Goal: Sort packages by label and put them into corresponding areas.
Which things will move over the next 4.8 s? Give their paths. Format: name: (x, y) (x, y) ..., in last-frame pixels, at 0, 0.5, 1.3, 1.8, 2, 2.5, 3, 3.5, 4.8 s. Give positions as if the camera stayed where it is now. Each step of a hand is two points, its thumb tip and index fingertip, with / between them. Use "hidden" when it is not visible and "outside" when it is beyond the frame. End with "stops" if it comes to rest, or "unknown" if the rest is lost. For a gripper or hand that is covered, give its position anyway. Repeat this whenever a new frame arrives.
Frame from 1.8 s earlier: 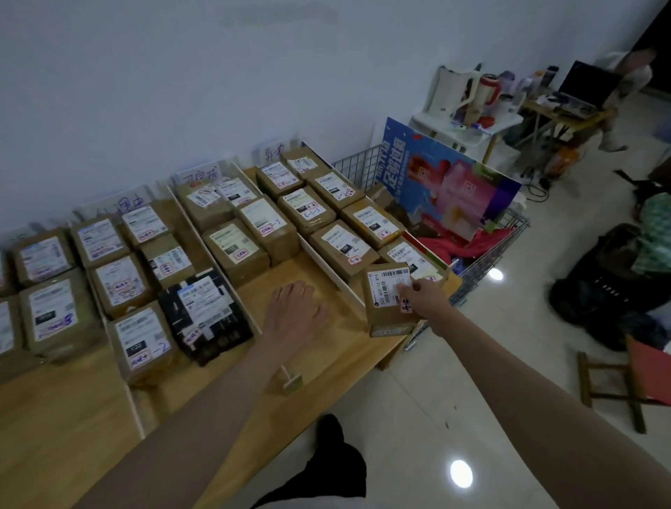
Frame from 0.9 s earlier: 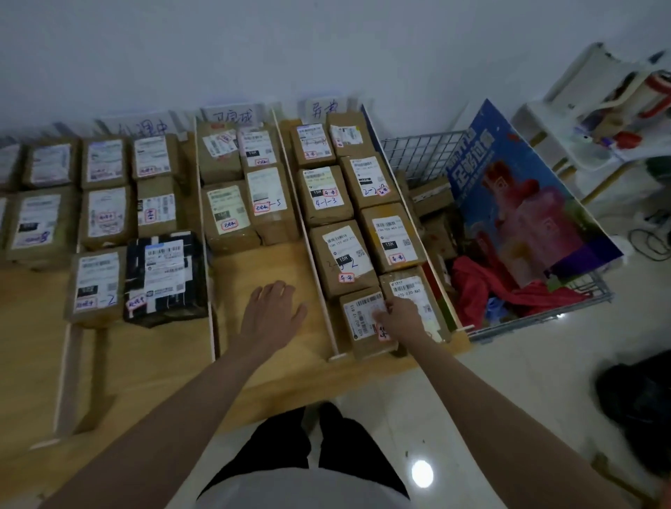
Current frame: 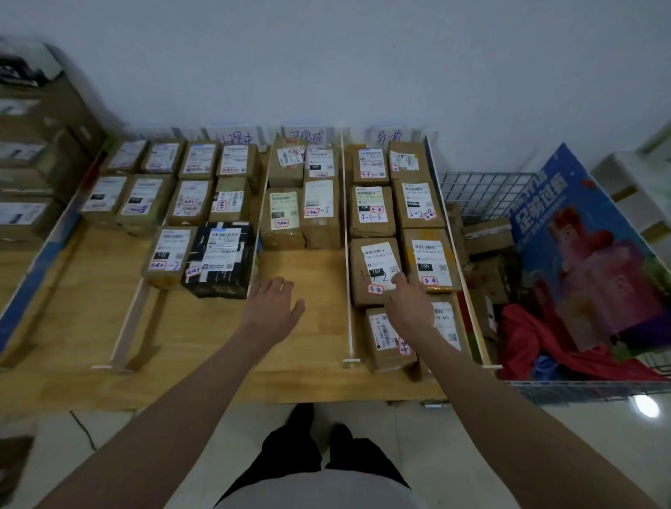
small parcel with black printed side: (26, 63) (26, 63) (26, 63) (26, 63) (26, 63) (26, 63) (26, 63) (24, 63) outside
left hand: (302, 298)/(291, 282) (173, 274)/(157, 251) outside outside outside outside outside outside outside
right hand: (389, 292)/(395, 280) (251, 243)/(258, 218) (29, 272)/(47, 245) (17, 221)/(39, 205) (8, 208)/(30, 192) outside/(23, 152) outside/(4, 75) (2, 48)/(22, 50) outside

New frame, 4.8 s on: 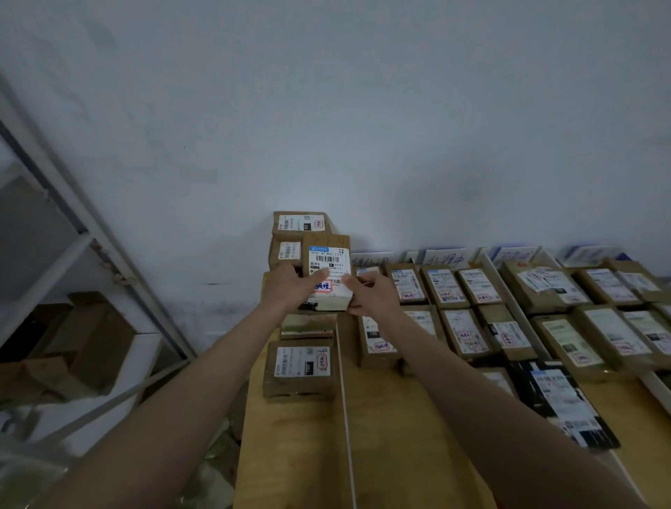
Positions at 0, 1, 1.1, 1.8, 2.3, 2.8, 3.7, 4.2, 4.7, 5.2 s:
small parcel with black printed side: (326, 271) (434, 409) (438, 411) (443, 406) stops
brown parcel with white label and red stamp: (286, 252) (286, 252) (286, 252) (286, 252) (286, 252) (286, 252) (286, 252) (304, 258) (312, 277) (353, 322)
left hand: (328, 268)/(319, 265) (441, 408)/(428, 415) (444, 411)/(432, 416) (443, 436)/(429, 404) (451, 421)/(434, 390) (365, 378)/(349, 352) (276, 261)/(264, 250) (284, 254)/(272, 258) (300, 267)/(288, 250) (341, 301)/(324, 275)
right hand: (346, 275)/(350, 279) (503, 378)/(503, 359) (508, 381)/(508, 360) (505, 380)/(504, 356) (510, 389)/(510, 363) (432, 358)/(432, 334) (338, 261)/(345, 255) (330, 257)/(335, 254) (338, 280)/(346, 279) (371, 328)/(371, 338)

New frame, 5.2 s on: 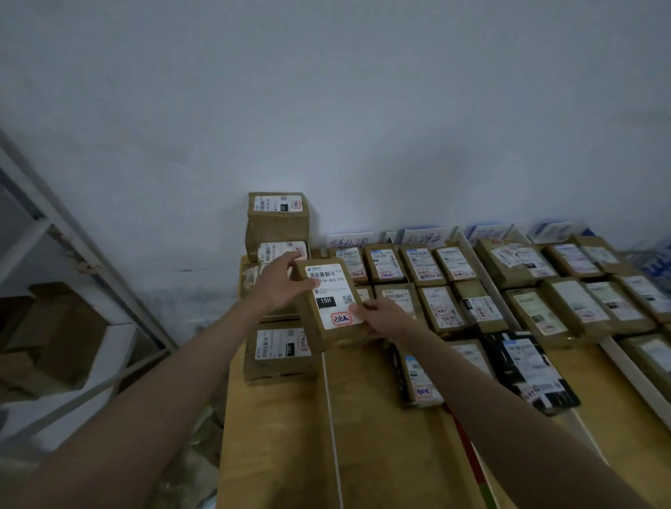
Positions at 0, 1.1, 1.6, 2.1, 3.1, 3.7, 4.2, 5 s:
brown parcel with white label and red stamp: (332, 301) (603, 422) outside (622, 394) (573, 375) stops
left hand: (319, 280)/(302, 255) (556, 420)/(527, 388) (640, 449)/(602, 416) (584, 373)/(557, 355) (558, 361)/(534, 341) (551, 429)/(516, 394) (449, 493)/(413, 451) (266, 342)/(252, 323)
right hand: (350, 306)/(351, 316) (648, 445)/(635, 457) outside (660, 403)/(656, 412) (616, 354)/(614, 341) (617, 418)/(604, 385) (539, 464)/(524, 416) (341, 335)/(350, 316)

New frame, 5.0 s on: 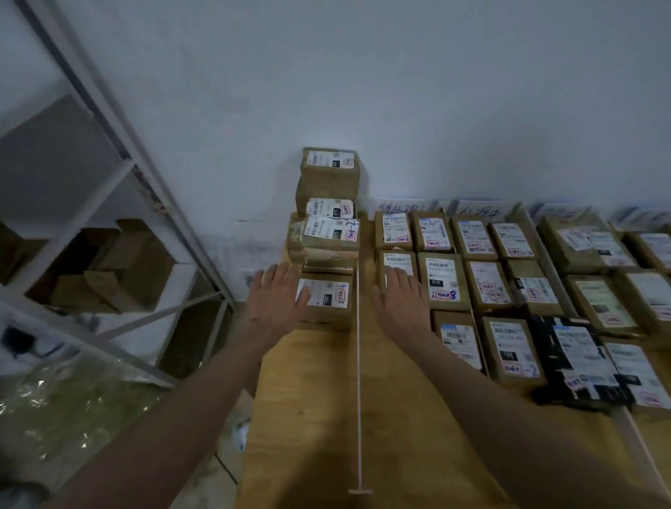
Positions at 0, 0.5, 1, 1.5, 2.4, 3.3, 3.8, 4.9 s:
taped brown parcel marked 7: (330, 235) (330, 235) (330, 234) (329, 268) (424, 308) (389, 332) (396, 333) (409, 330)
left hand: (305, 283)/(294, 265) (314, 245)/(304, 237) (321, 234)/(304, 227) (320, 241)/(313, 236) (372, 298)/(361, 283) (361, 348)/(350, 338) (387, 343)/(377, 320) (404, 318)/(392, 298)
right hand: (377, 287)/(388, 271) (357, 235)/(367, 228) (343, 238)/(353, 235) (340, 263)/(348, 268) (438, 314)/(441, 327) (404, 336)/(415, 343) (426, 336)/(428, 333) (467, 336)/(469, 315)

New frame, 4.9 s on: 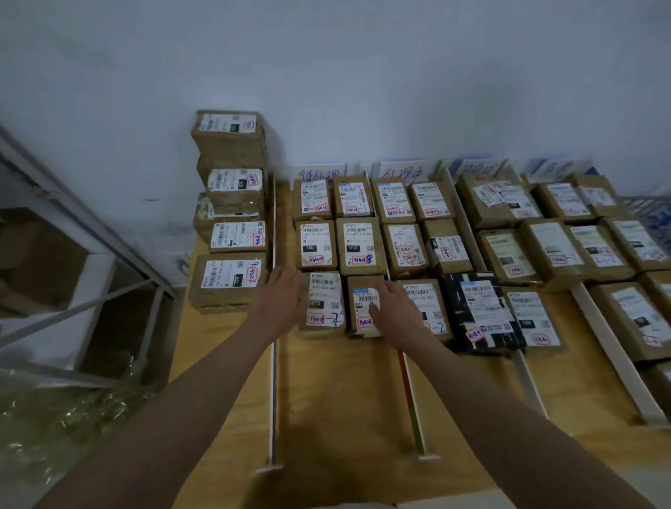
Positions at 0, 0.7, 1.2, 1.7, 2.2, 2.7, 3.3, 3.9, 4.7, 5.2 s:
brown parcel labelled 032: (229, 133) (229, 133) (229, 133) (227, 132) (236, 138) (215, 110) (185, 174) (281, 223) (553, 376) outside
left hand: (308, 293)/(298, 273) (171, 256)/(154, 231) (146, 173)/(135, 150) (187, 118)/(175, 104) (208, 126)/(199, 134) (182, 106)/(177, 108) (145, 140)/(150, 137) (217, 225)/(215, 202) (451, 346)/(443, 305) (597, 401)/(576, 354)
right hand: (372, 304)/(375, 281) (257, 245)/(267, 229) (224, 166)/(240, 154) (245, 129)/(259, 121) (247, 131)/(258, 134) (225, 119)/(250, 103) (190, 178)/(206, 180) (290, 230)/(305, 241) (574, 396)/(576, 424) outside

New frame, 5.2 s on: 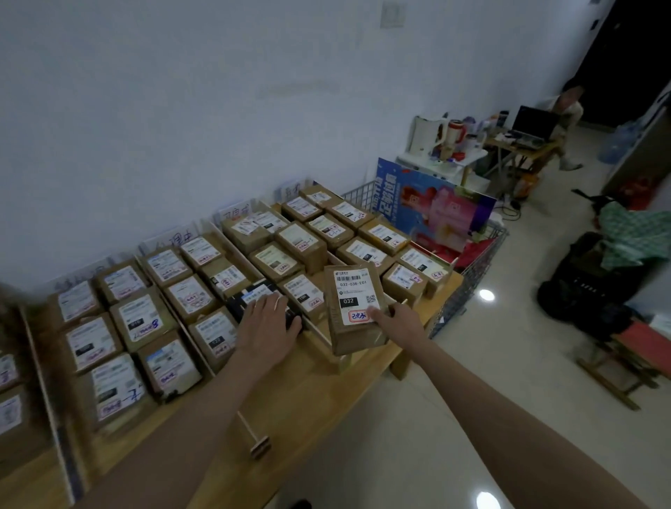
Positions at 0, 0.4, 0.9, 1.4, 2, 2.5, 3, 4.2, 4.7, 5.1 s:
brown parcel labelled 032: (354, 305) (359, 277) (341, 261) (332, 263) (338, 267) (338, 267) (338, 267) hidden hidden hidden
wide brown parcel marked 6: (13, 422) (13, 422) (13, 422) (13, 422) (13, 422) (13, 422) (13, 422) (13, 422) (13, 422) (8, 462)
left hand: (299, 314)/(284, 295) (316, 281)/(303, 268) (310, 272)/(297, 267) (313, 279)/(298, 276) (302, 253)/(288, 253) (247, 271)/(221, 276) (149, 446)/(101, 462) outside outside outside
right hand: (370, 307)/(376, 312) (370, 280)/(376, 286) (354, 266)/(358, 267) (343, 269)/(350, 271) (339, 229)/(340, 228) (285, 230)/(274, 222) (200, 335)/(183, 320) (42, 415)/(39, 396) (34, 426)/(40, 418) (4, 432)/(9, 410)

